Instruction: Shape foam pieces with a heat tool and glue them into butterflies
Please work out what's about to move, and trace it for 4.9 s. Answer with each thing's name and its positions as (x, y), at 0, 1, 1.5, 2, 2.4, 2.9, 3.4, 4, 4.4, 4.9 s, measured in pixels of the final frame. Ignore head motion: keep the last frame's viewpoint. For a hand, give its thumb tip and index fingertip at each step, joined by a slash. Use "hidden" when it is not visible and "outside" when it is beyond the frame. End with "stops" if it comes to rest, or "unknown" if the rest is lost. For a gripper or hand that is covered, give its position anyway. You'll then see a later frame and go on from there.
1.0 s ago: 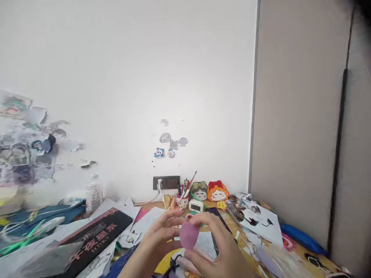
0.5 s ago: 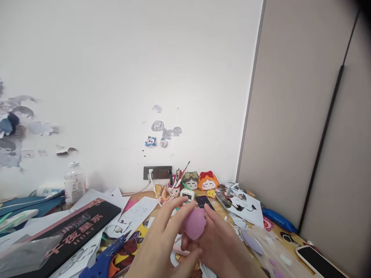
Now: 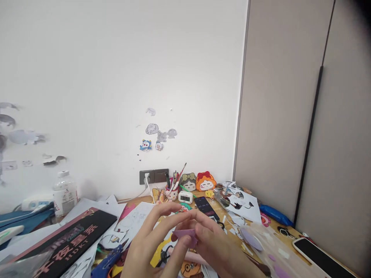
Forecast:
small purple foam petal: (186, 235) (186, 239) (185, 239) (184, 242) (185, 239) (187, 244) (187, 243) (184, 239) (184, 246) (185, 240)
left hand: (182, 234)/(190, 216) (178, 246)/(187, 247) (180, 247)/(189, 254) (178, 253)/(185, 260) (181, 251)/(192, 256) (182, 246)/(191, 256) (181, 250)/(190, 256) (178, 251)/(186, 258) (177, 248)/(182, 257) (177, 247)/(186, 254)
right hand: (194, 222)/(181, 225) (191, 256)/(189, 233) (191, 255)/(186, 232) (184, 259)/(182, 232) (188, 250)/(184, 230) (186, 248)/(183, 233) (188, 254)/(182, 233) (185, 258)/(183, 231) (186, 253)/(182, 236) (185, 252)/(184, 229)

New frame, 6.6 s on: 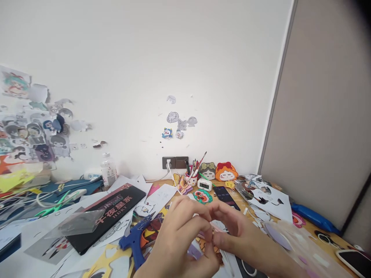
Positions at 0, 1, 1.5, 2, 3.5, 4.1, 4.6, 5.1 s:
small purple foam petal: hidden (191, 201) (202, 205) (207, 218) (198, 201) (182, 185) (189, 187) (194, 194)
pink mini hair straightener: hidden (210, 233) (222, 242) (222, 242) (222, 242) (208, 230) (216, 194) (218, 198)
left hand: (202, 235)/(212, 242) (189, 196)/(185, 196) (198, 203)/(195, 203) (205, 208)/(204, 205) (203, 206)/(200, 196) (182, 186)/(177, 183) (188, 191)/(185, 195) (194, 192)/(190, 189)
right hand: (210, 237)/(205, 221) (221, 257)/(220, 236) (211, 212)/(209, 203) (213, 211)/(212, 212) (207, 218)/(205, 196) (225, 244)/(216, 223) (217, 197)/(209, 191) (217, 207)/(214, 202)

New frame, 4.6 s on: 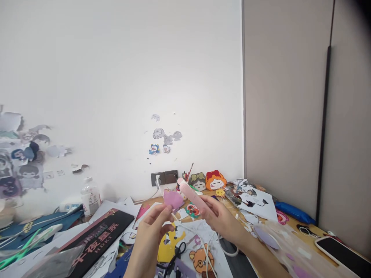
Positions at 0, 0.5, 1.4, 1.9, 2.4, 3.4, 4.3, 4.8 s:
small purple foam petal: (173, 200) (178, 207) (192, 215) (201, 220) (207, 218) hidden (216, 236) (213, 237)
pink mini hair straightener: (198, 202) (199, 206) (213, 223) (213, 218) (212, 223) (223, 235) (224, 233) (220, 240)
left hand: (172, 204)/(171, 209) (177, 204)/(175, 202) (194, 232)/(196, 220) (204, 230)/(207, 250) (205, 242)/(199, 235) (211, 260)/(199, 268) (222, 252)/(229, 249) unknown
right hand: (200, 205)/(195, 201) (200, 216)/(198, 211) (232, 201)/(222, 216) (228, 196)/(216, 213) (225, 197)/(221, 221) (245, 202)/(232, 216) (242, 195)/(228, 221) (237, 198)/(222, 223)

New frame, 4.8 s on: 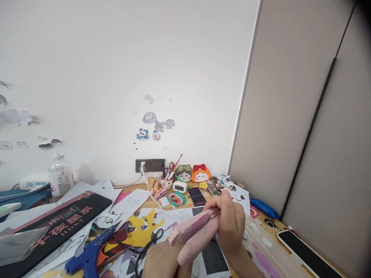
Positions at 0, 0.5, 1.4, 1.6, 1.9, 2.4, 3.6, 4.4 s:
small purple foam petal: (194, 229) (193, 244) (190, 233) (191, 232) (185, 251) (175, 238) (194, 229) (183, 228)
pink mini hair straightener: (201, 232) (198, 252) (196, 237) (200, 236) (194, 257) (193, 246) (199, 242) (188, 236)
right hand: (224, 192)/(205, 215) (215, 199)/(211, 224) (211, 196)/(207, 216) (208, 195)/(207, 215) (197, 206)/(206, 228) (202, 202)/(200, 219) (224, 199)/(212, 215) (193, 200)/(197, 215)

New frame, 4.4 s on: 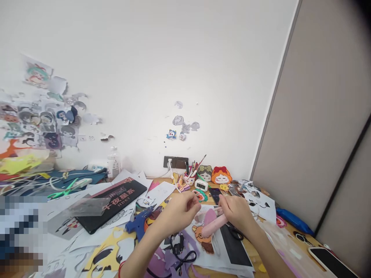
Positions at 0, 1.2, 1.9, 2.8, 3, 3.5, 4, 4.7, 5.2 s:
small purple foam petal: (210, 217) (205, 211) (187, 192) (194, 202) (193, 204) (191, 240) (188, 277) (192, 193) (184, 199)
pink mini hair straightener: (217, 222) (214, 202) (207, 205) (199, 215) stops
left hand: (200, 206)/(198, 210) (201, 203)/(201, 215) (185, 187)/(181, 196) (189, 192)/(188, 199) (192, 187)/(191, 196) (179, 189)/(183, 191) (161, 177)/(167, 179) (186, 189)/(195, 191) (183, 178)/(176, 167)
right hand: (220, 195)/(222, 209) (221, 183)/(219, 193) (213, 182)/(214, 197) (196, 212)/(188, 186) (197, 204)/(188, 185) (199, 204)/(194, 192) outside/(186, 274) (200, 200)/(195, 177) (192, 188)/(184, 187)

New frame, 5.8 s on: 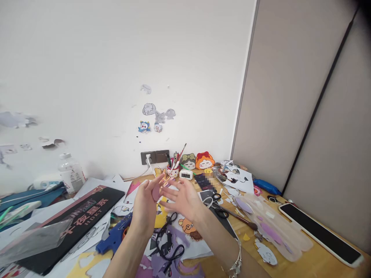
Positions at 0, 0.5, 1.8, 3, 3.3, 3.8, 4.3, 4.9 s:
small purple foam petal: (156, 194) (174, 190) (152, 209) (174, 190) (179, 187) (175, 186) (181, 192) (175, 198)
left hand: (151, 181)/(163, 175) (160, 192)/(165, 190) (153, 188)/(166, 180) (169, 190)/(181, 181) (186, 191)/(189, 185) (175, 186)/(171, 181) (180, 190)/(179, 191) (175, 194)/(172, 195)
right hand: (179, 178)/(169, 180) (176, 172)/(169, 170) (156, 200)/(146, 185) (173, 183)/(173, 170) (184, 174)/(174, 173) (181, 177)/(180, 184) (183, 177)/(181, 191) (175, 199)/(174, 190)

